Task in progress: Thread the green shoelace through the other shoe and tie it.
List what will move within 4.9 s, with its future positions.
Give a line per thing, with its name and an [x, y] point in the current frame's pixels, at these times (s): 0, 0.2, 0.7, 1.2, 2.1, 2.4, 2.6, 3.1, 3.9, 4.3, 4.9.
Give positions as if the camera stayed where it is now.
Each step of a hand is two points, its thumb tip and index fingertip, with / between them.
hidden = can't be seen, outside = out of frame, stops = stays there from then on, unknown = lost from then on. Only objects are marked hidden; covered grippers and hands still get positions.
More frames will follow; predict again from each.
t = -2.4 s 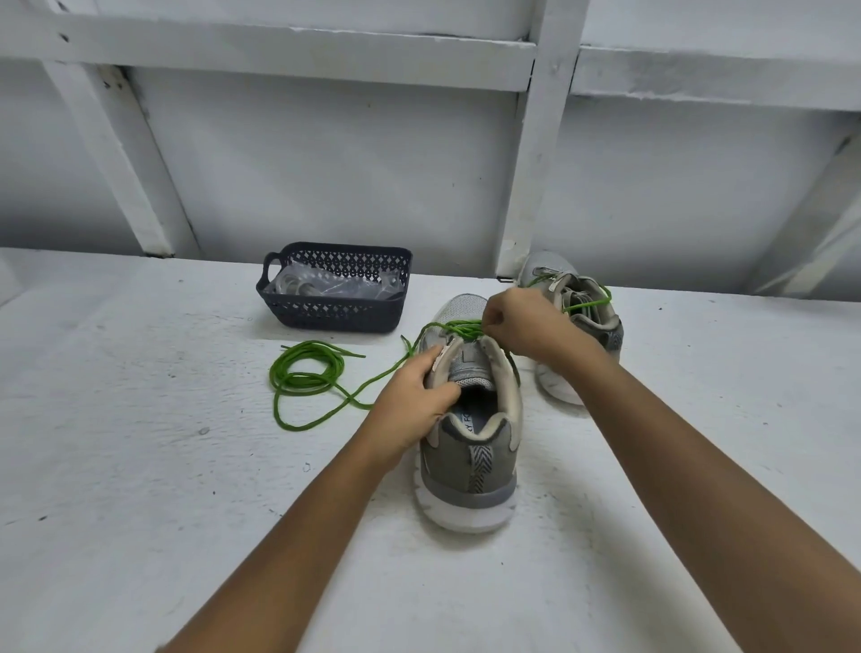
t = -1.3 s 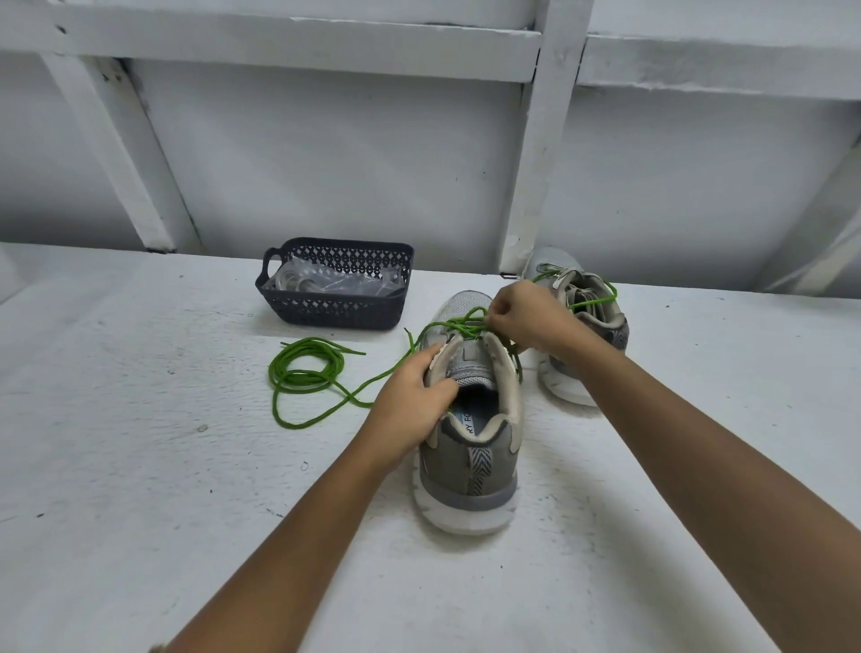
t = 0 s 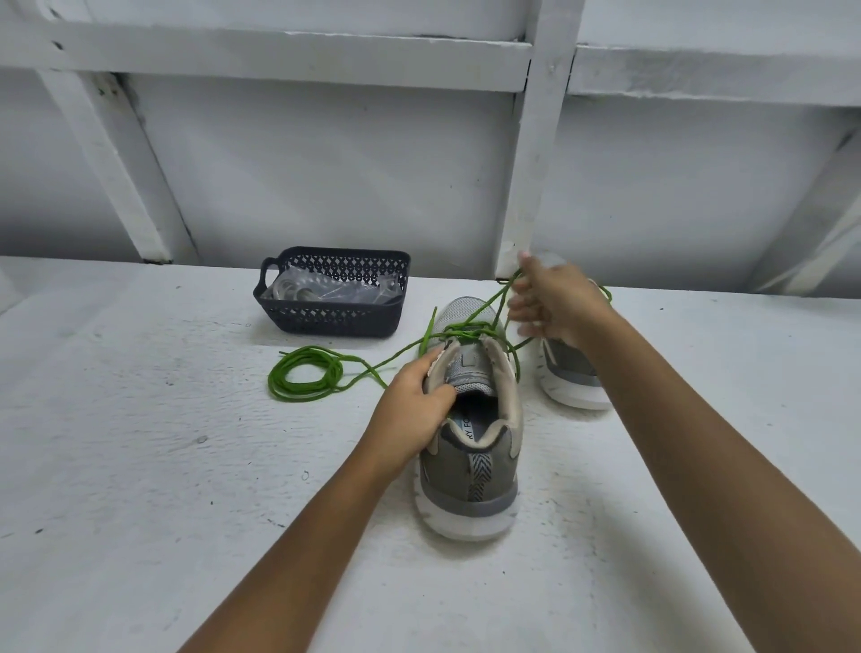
green shoelace: [474, 327] [471, 327] [472, 329] [482, 327] [488, 325] [490, 324] [487, 324] [499, 323] [492, 327] [486, 321] [484, 324]
left hand: [452, 390]/[456, 349] [453, 389]/[455, 349] [453, 388]/[458, 348] [448, 391]/[456, 353] [453, 390]/[458, 349] [449, 390]/[456, 349] [453, 389]/[458, 349] [458, 383]/[457, 350] [449, 322]/[449, 326] [473, 278]/[480, 281] [446, 307]/[448, 321]
right hand: [516, 255]/[511, 290] [489, 316]/[495, 337] [484, 308]/[493, 327] [523, 259]/[515, 284] [505, 293]/[506, 314] [501, 290]/[506, 311] [489, 314]/[497, 335] [528, 293]/[531, 338] [486, 370]/[479, 351] [484, 369]/[478, 363] [493, 373]/[478, 357]

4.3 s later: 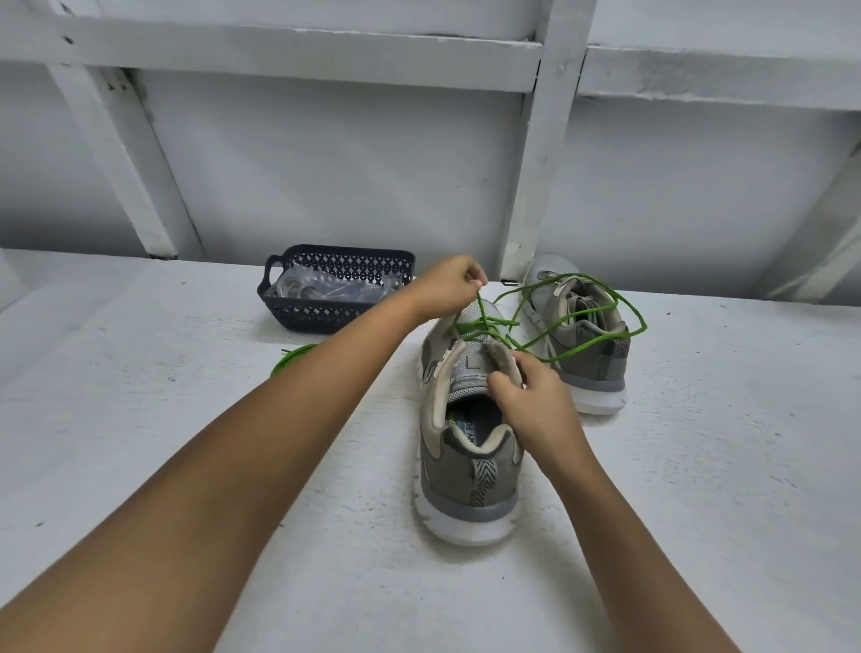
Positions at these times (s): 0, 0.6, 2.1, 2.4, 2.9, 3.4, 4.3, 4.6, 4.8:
left hand: [478, 280]/[484, 283] [450, 308]/[451, 323] [459, 333]/[432, 349] [449, 340]/[437, 350] [445, 325]/[426, 354] [452, 327]/[449, 336] [405, 276]/[408, 293] [431, 304]/[428, 276] [449, 325]/[449, 321]

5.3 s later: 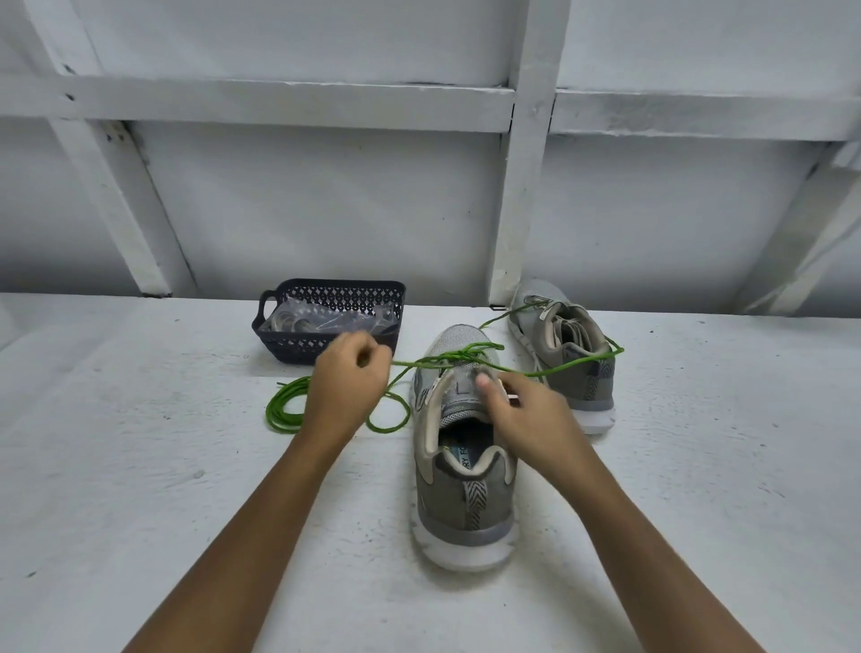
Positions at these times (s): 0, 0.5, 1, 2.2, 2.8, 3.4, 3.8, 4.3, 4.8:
green shoelace: [457, 357] [465, 355] [459, 349] [471, 345] [470, 350] [467, 350] [475, 349] [483, 346] [488, 344]
left hand: [377, 347]/[374, 369] [458, 407]/[443, 364] [454, 411]/[450, 376] [448, 410]/[451, 378] stops
right hand: [482, 373]/[478, 381] [491, 351]/[493, 357] [497, 328]/[489, 319] [526, 257]/[515, 277] [502, 316]/[499, 333] [486, 328]/[492, 346] [477, 315]/[494, 343] [503, 276]/[507, 305] [509, 278]/[506, 302]

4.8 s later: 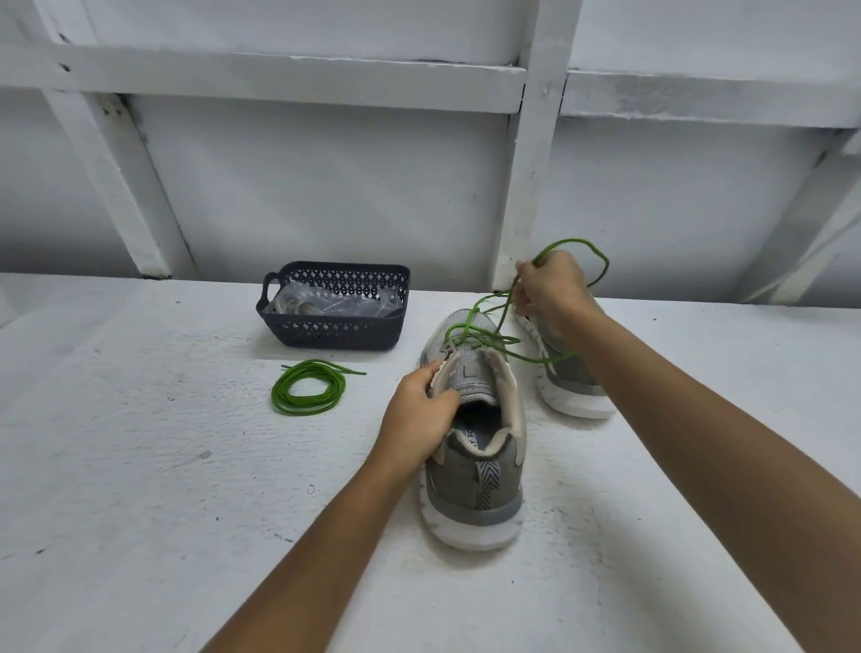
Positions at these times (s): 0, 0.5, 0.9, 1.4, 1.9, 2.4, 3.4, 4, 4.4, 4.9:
green shoelace: [495, 329] [492, 333] [485, 325] [487, 327] [480, 328] [481, 328] [484, 328] [464, 333] [462, 336] [437, 341]
left hand: [450, 395]/[458, 361] [449, 393]/[453, 357] [432, 333]/[445, 344] [408, 286]/[418, 291] [430, 317]/[420, 308] [447, 316]/[452, 333] [452, 330]/[445, 328] [431, 325]/[415, 341] [452, 339]/[445, 353] [447, 316]/[437, 348]
right hand: [517, 261]/[514, 286] [514, 260]/[523, 292] [470, 331]/[493, 356] [493, 366]/[491, 346] [493, 367]/[491, 347] [491, 364]/[488, 349] [491, 366]/[486, 349] [492, 367]/[485, 350] [493, 364]/[489, 345] [491, 366]/[486, 353]

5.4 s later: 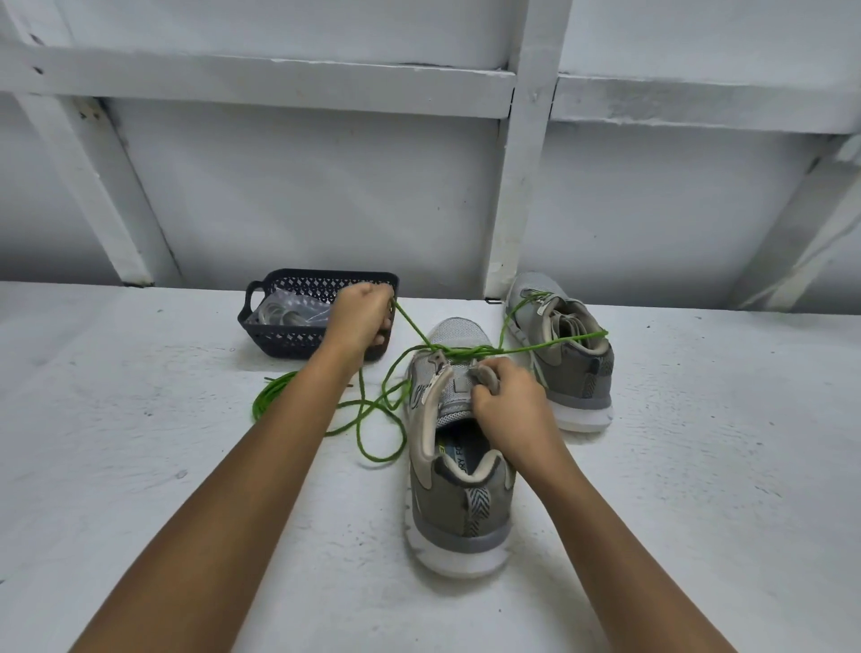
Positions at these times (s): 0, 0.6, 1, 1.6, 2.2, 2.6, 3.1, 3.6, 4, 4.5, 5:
green shoelace: [428, 349] [429, 350] [417, 352] [417, 358] [462, 278] [436, 299] [470, 324] [428, 257] [424, 246] [431, 237] [428, 264]
left hand: [388, 287]/[394, 301] [403, 312]/[402, 316] [373, 312]/[370, 319] [422, 275]/[430, 299] [488, 299]/[476, 343] [449, 159]/[501, 178] [463, 217]/[479, 250] [438, 160]/[479, 160] [441, 224]/[456, 232] [443, 161]/[489, 178] [447, 223]/[465, 260]
right hand: [480, 379]/[475, 362] [481, 380]/[474, 361] [472, 371]/[472, 360] [453, 296]/[437, 276] [469, 204]/[454, 216] [423, 316]/[423, 342] [471, 156]/[471, 199] [426, 261]/[422, 288] [454, 166]/[446, 202] [437, 251]/[445, 274] [460, 174]/[458, 208]

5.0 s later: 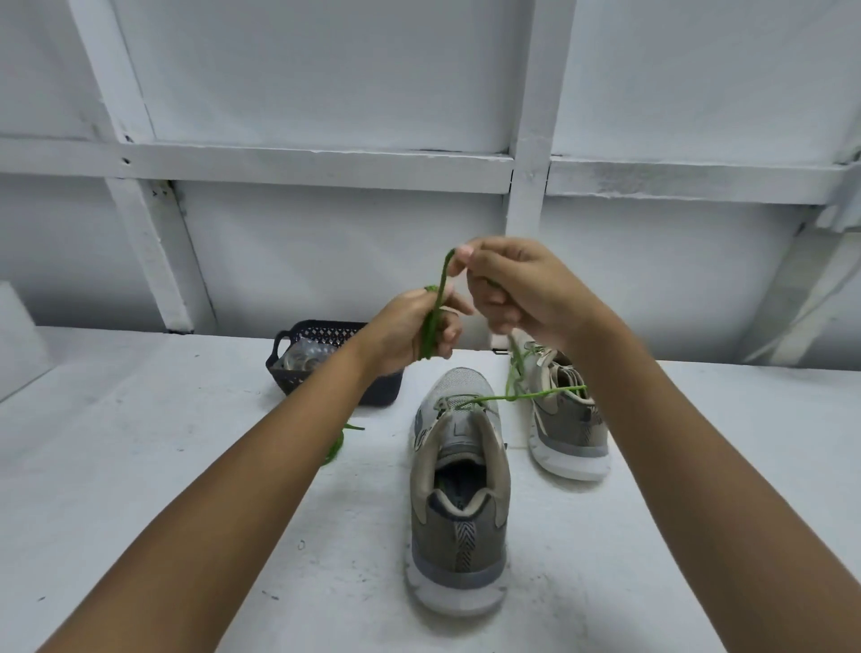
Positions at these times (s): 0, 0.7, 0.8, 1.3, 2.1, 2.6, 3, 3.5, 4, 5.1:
green shoelace: [432, 320] [407, 293] [417, 305] [441, 327] [449, 346] [412, 302] [442, 346] [403, 296] [433, 348] [432, 324]
left hand: [451, 284]/[466, 316] [414, 240]/[445, 256] [427, 251]/[466, 288] [466, 277]/[496, 305] [477, 287]/[493, 353] [411, 250]/[451, 272] [466, 281]/[489, 348] [407, 248]/[446, 262] [455, 287]/[472, 360] [437, 286]/[440, 343]
right hand: [457, 249]/[455, 277] [430, 356]/[431, 388] [423, 334]/[427, 365] [464, 314]/[460, 326] [460, 254]/[456, 278] [412, 343]/[415, 361] [443, 271]/[455, 296] [425, 354]/[416, 376] [447, 265]/[451, 288] [422, 348]/[442, 356]

